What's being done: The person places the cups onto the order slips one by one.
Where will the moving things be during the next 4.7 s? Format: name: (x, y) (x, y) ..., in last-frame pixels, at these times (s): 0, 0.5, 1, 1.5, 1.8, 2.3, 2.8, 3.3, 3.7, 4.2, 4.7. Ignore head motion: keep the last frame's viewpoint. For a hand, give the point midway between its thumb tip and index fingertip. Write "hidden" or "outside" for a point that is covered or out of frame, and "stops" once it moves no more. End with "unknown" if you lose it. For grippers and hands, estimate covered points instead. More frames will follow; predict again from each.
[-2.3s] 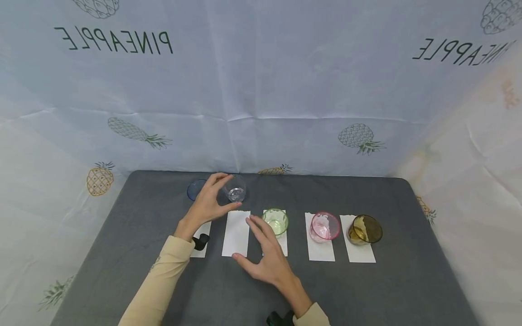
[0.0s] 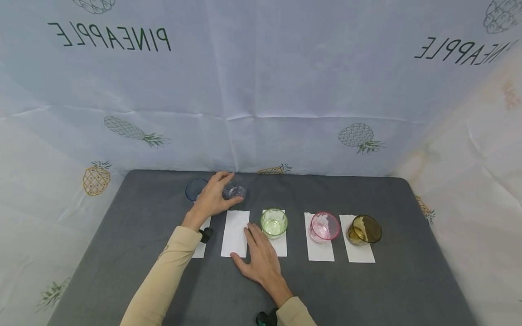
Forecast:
clear glass cup: (235, 188) (238, 192) (234, 202) (232, 214) (232, 220) (232, 223) stops
left hand: (236, 187) (240, 191) (236, 203) (234, 216) (234, 220) (235, 224) unknown

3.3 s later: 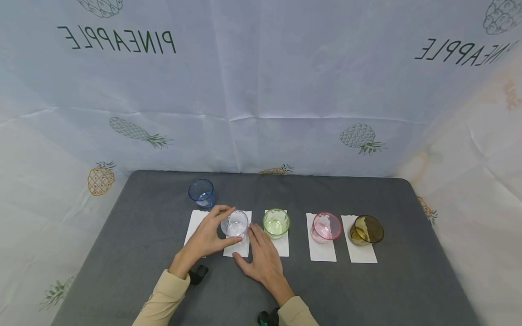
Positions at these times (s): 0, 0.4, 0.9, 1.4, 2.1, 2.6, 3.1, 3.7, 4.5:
left hand: (237, 225) (237, 226) (238, 226) (238, 226) (223, 216) (207, 203) (202, 195) (200, 192) (200, 191)
right hand: (240, 243) (240, 243) (241, 243) (242, 246) (238, 249) (212, 251) (189, 254) (196, 248) (200, 247)

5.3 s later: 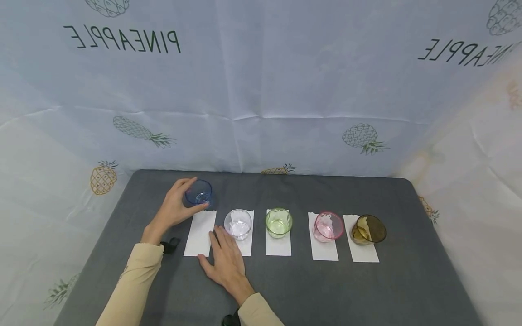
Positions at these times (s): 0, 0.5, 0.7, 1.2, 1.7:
blue glass cup: (199, 195) (197, 205) (196, 213) (194, 222) (192, 224)
left hand: (199, 193) (196, 207) (195, 213) (193, 224) (192, 225)

